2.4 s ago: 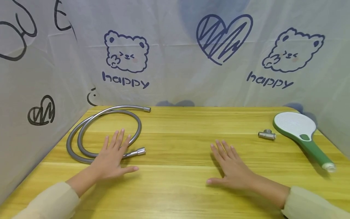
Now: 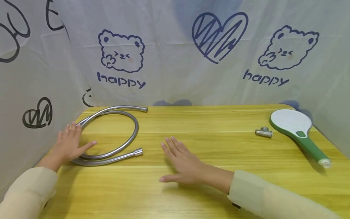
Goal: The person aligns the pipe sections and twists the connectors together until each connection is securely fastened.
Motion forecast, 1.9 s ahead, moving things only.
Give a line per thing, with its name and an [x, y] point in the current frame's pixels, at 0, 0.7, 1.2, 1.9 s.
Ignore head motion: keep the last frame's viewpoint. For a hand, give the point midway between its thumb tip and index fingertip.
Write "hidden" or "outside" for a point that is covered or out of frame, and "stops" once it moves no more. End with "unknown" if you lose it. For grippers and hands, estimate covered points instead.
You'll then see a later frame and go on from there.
right hand: [160, 158] [146, 154] [137, 151] [134, 146]

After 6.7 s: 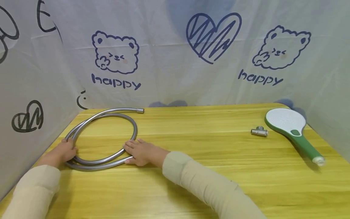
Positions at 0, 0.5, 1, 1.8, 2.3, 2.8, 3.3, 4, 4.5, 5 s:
coiled silver shower hose: hidden [103, 139] [106, 139] [112, 139] [117, 140] [120, 140] [123, 140] [128, 142] [131, 142] [133, 143]

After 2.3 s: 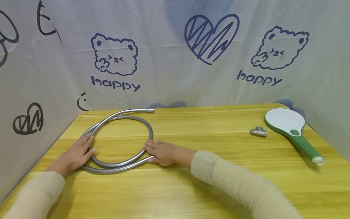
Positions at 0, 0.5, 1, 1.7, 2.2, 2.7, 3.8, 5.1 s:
coiled silver shower hose: [116, 141] [120, 141] [123, 142] [127, 143] [130, 144] [132, 144] [140, 145] [150, 147]

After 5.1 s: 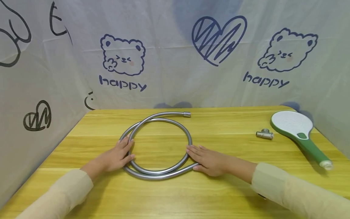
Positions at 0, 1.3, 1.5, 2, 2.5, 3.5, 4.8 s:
coiled silver shower hose: [156, 146] [161, 150] [162, 151] [163, 152] [163, 152] [164, 152] [162, 158]

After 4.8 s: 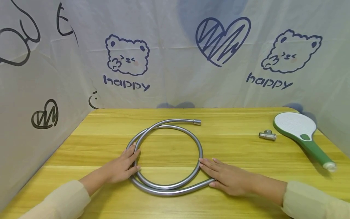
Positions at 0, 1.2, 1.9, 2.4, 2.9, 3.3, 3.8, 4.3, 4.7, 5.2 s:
left hand: [141, 155] [153, 142] [165, 129] [171, 123] [175, 119] [179, 118] [182, 120] [184, 121] [187, 123] [191, 123]
right hand: [201, 170] [224, 154] [248, 146] [266, 141] [279, 141] [287, 142] [293, 144] [301, 146] [298, 145] [294, 143]

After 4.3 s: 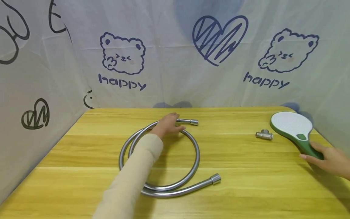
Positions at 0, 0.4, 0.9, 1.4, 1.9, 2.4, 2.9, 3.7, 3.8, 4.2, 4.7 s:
green and white shower head: [299, 136] [298, 135] [296, 134] [295, 133] [294, 132] [294, 133] [291, 135] [287, 138] [286, 138] [285, 139] [284, 140]
left hand: [181, 120] [184, 122] [188, 123] [190, 126] [189, 125] [189, 127] [192, 126] [192, 124] [192, 124] [191, 126] [192, 122]
right hand: [297, 145] [294, 145] [290, 142] [283, 144] [276, 142] [270, 141] [264, 142] [255, 143] [254, 143] [250, 141] [247, 139]

